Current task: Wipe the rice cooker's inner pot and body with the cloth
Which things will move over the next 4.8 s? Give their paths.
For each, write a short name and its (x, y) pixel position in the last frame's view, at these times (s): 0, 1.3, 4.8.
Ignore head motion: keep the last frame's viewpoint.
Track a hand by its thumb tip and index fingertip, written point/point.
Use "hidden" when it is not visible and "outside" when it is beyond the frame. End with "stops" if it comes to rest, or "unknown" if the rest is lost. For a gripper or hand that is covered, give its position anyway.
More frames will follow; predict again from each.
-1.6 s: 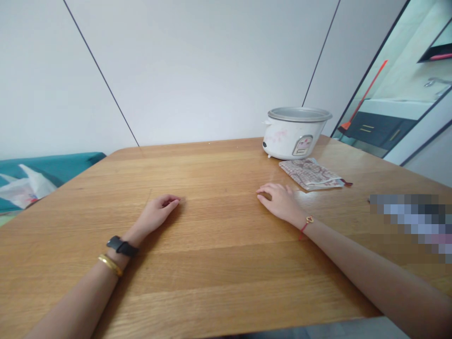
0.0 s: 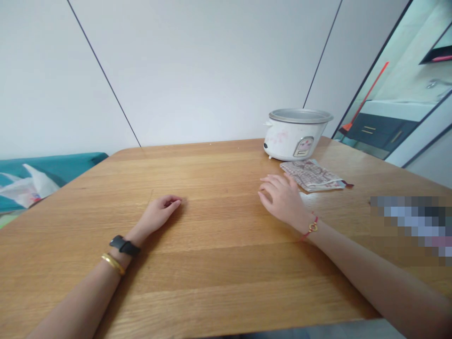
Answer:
white rice cooker body: (295, 139) hidden (143, 152)
silver metal inner pot: (300, 117) hidden (135, 128)
left hand: (182, 200)/(182, 203) (181, 200)/(182, 202) (143, 162)/(120, 159)

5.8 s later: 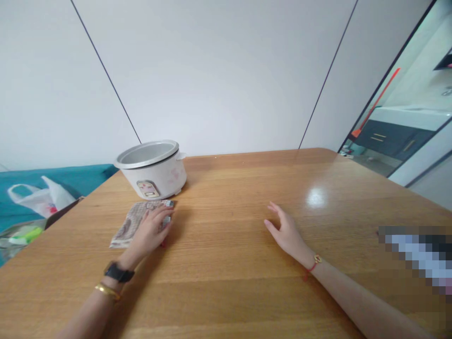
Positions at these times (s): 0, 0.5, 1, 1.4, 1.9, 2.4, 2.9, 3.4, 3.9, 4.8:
brown patterned cloth: (169, 227) (146, 221) stops
right hand: (267, 219)/(270, 203) (271, 219)/(271, 214) (270, 222)/(268, 223) (266, 234)/(262, 233) (264, 231)/(262, 236) stops

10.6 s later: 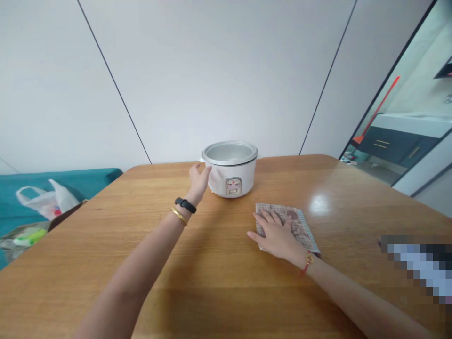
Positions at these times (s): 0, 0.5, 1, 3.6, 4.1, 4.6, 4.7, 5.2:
silver metal inner pot: (230, 153) (230, 153) (227, 120) hidden (221, 237) (224, 234) (225, 233) (227, 230)
brown patterned cloth: (287, 228) (284, 233) (284, 233) (206, 265) (231, 222) (212, 258) (228, 235) (211, 255)
right hand: (250, 228)/(254, 211) (248, 152)/(249, 158) (251, 130)/(255, 127) (201, 270)/(193, 264) (236, 237)/(237, 235) (217, 268)/(213, 260) (234, 252)/(235, 246) (213, 299)/(211, 259)

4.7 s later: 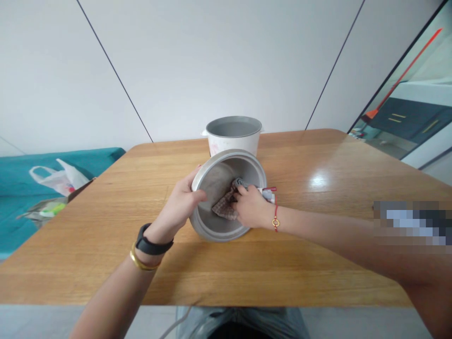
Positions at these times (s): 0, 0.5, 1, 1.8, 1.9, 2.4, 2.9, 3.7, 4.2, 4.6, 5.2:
silver metal inner pot: (228, 194) (231, 192) (224, 189) (229, 191) (231, 190) (225, 186) (228, 189) (231, 183) (231, 186) (233, 178) (223, 180)
brown patterned cloth: (231, 201) (216, 215) (213, 213) (223, 215) (219, 214) (205, 205) (245, 183) (217, 198) (235, 131) (216, 182) (283, 154)
left hand: (207, 195)/(215, 177) (210, 173)/(206, 153) (204, 205)/(198, 197) (208, 189)/(211, 168) (212, 182)/(214, 166) (205, 193)/(197, 185) (205, 196)/(206, 175) (206, 179)/(204, 168) (207, 189)/(200, 173) (211, 194)/(204, 175) (197, 187)/(191, 167)
right hand: (236, 215)/(237, 211) (219, 249)/(215, 221) (210, 240)/(208, 219) (231, 252)/(220, 220) (226, 248)/(216, 218) (200, 232)/(198, 210) (249, 194)/(246, 199) (208, 198)/(200, 194) (229, 165)/(222, 136) (217, 199)/(210, 192) (273, 174)/(266, 160)

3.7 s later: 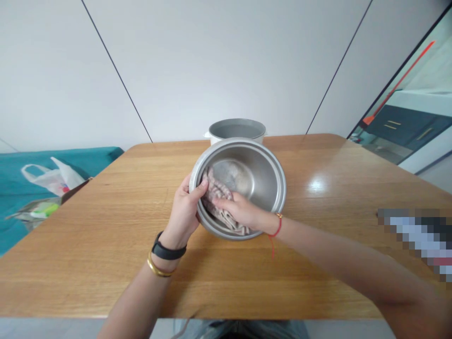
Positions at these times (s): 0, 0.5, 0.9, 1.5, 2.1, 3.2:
silver metal inner pot: (237, 188) (237, 191) (240, 183) (229, 185) (233, 204) (226, 192)
brown patterned cloth: (223, 204) (244, 135) (220, 186) (289, 160) (286, 183) (275, 148)
left hand: (211, 183)/(209, 172) (212, 193)/(204, 177) (216, 199)/(209, 179) (202, 192)/(195, 170) (218, 233)/(226, 223) (173, 160)/(174, 186)
right hand: (212, 203)/(203, 198) (234, 169)/(229, 139) (220, 203)/(213, 196) (280, 179)/(273, 164) (275, 186)/(276, 185) (265, 144)/(256, 149)

